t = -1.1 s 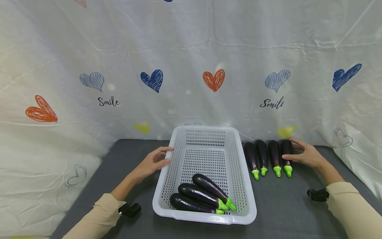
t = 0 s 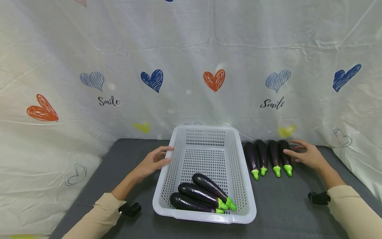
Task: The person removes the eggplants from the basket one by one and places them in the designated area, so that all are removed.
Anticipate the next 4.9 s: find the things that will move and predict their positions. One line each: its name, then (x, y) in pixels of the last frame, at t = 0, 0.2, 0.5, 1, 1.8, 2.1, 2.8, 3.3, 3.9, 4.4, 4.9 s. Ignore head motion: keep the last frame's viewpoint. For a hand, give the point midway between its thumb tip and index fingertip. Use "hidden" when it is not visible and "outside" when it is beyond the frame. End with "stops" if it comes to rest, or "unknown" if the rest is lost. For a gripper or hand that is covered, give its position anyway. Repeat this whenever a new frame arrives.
right hand: (288, 146) (291, 144) (290, 137) (277, 132) (255, 138) (246, 141) (225, 150) (211, 160) (202, 168) (199, 173) (197, 179)

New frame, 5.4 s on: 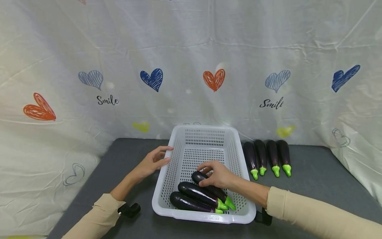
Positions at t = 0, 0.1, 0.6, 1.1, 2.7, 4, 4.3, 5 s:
purple eggplant with green stem: (213, 189) (212, 188) (210, 183) (215, 171) (244, 154) (266, 165) (274, 164) (290, 162)
right hand: (197, 179) (197, 178) (196, 170) (207, 152) (247, 135) (266, 149) (273, 149) (289, 149)

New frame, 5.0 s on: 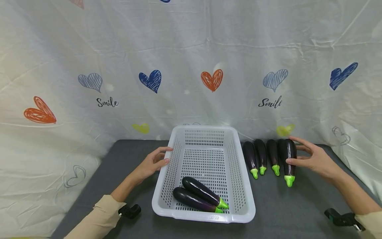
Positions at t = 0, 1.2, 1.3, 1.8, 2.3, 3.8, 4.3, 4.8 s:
purple eggplant with green stem: (289, 161) (299, 157) (299, 157) (297, 156) (296, 157) stops
right hand: (289, 147) (296, 145) (296, 145) (296, 147) (295, 148) (285, 137) (267, 140) (251, 145)

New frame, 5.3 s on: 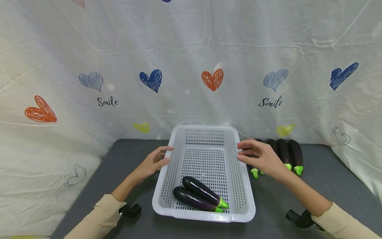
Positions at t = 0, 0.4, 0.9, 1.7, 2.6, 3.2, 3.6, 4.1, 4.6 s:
purple eggplant with green stem: (204, 191) (204, 191) (204, 191) (204, 191) (203, 191) (204, 191) (204, 189) (202, 185) (203, 176)
right hand: (237, 152) (230, 155) (213, 165) (195, 179) (191, 183) (192, 186) (192, 183) (192, 176) (198, 163)

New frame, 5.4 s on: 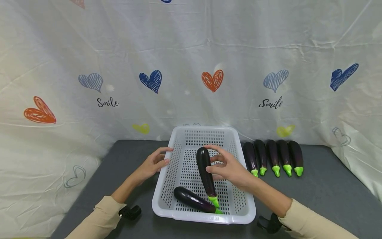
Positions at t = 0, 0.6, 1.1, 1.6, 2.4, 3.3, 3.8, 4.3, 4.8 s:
purple eggplant with green stem: (207, 175) (210, 170) (215, 164) (223, 163) (236, 161) (256, 161) (270, 166) (280, 169) (290, 169)
right hand: (204, 157) (209, 151) (216, 146) (224, 145) (238, 148) (259, 148) (271, 152) (281, 156) (290, 157)

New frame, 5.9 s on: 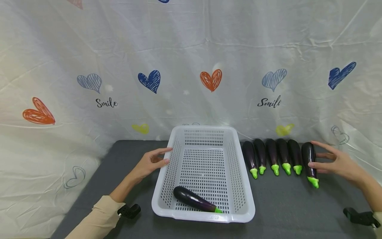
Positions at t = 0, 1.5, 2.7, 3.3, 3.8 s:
right hand: (308, 151) (307, 149) (306, 144) (288, 138) (271, 139)

